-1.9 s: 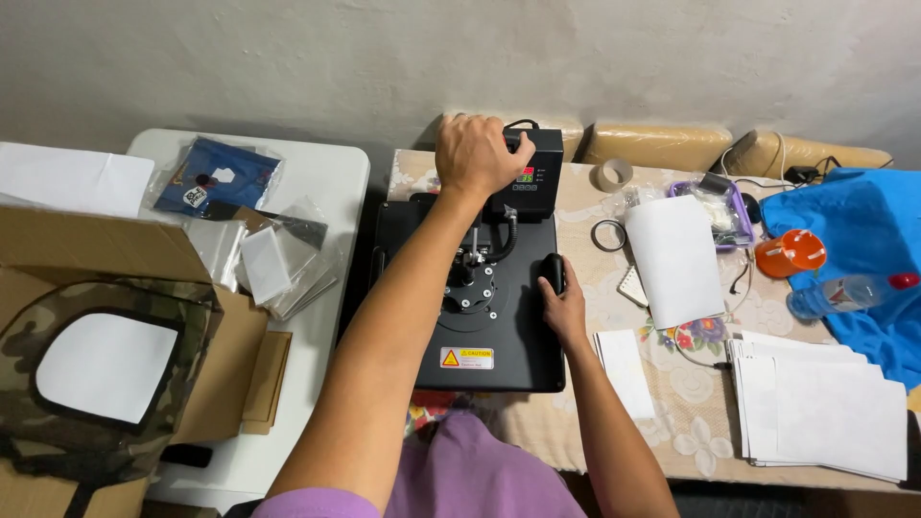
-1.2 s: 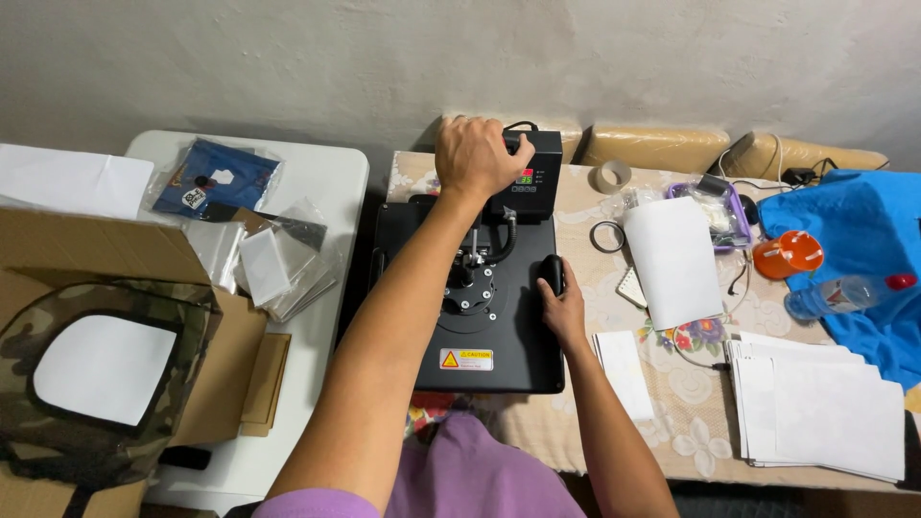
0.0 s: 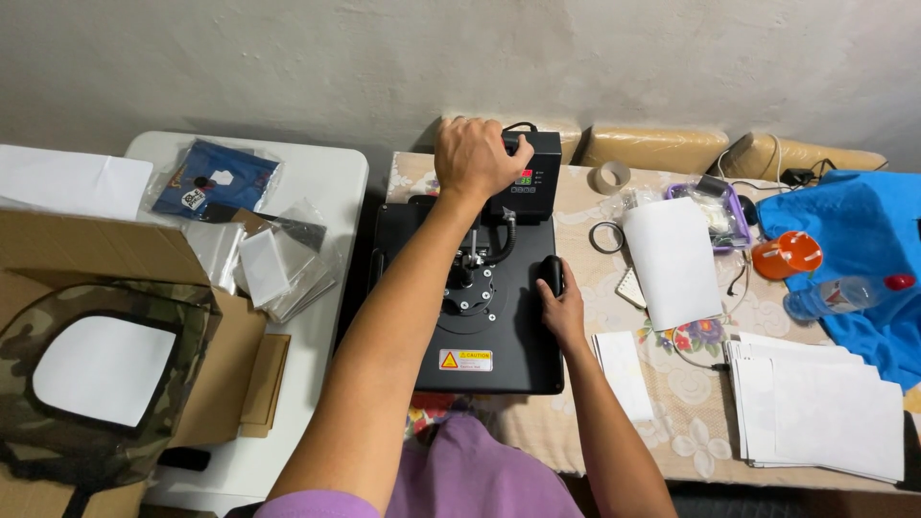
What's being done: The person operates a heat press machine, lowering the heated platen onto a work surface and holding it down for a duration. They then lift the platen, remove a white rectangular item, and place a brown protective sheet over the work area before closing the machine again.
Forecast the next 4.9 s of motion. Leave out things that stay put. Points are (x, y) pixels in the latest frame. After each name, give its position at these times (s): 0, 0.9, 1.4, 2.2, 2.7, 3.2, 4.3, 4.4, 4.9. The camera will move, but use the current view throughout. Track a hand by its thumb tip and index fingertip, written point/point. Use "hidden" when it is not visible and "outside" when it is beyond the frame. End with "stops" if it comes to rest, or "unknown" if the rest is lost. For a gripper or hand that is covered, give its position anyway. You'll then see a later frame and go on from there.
left hand: (520, 141)/(498, 149) (520, 141)/(497, 148) (520, 140)/(497, 148) (521, 140)/(497, 148) (520, 140)/(497, 149) (521, 140)/(497, 149) (529, 151)/(500, 160) (534, 169)/(501, 174) (518, 384)/(499, 379)

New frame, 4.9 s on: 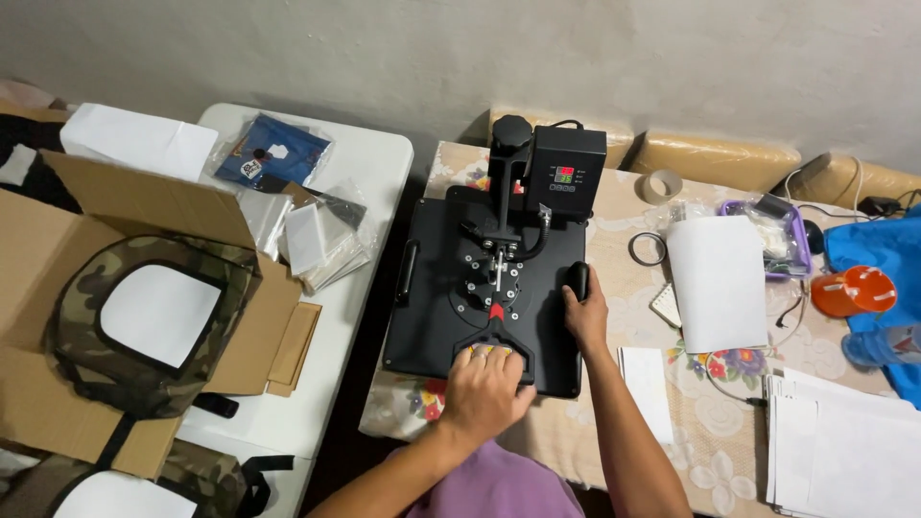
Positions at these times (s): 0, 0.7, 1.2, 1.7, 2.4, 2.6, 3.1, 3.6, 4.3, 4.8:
right hand: (567, 286)/(590, 264) (566, 286)/(587, 270) (566, 287)/(580, 277) stops

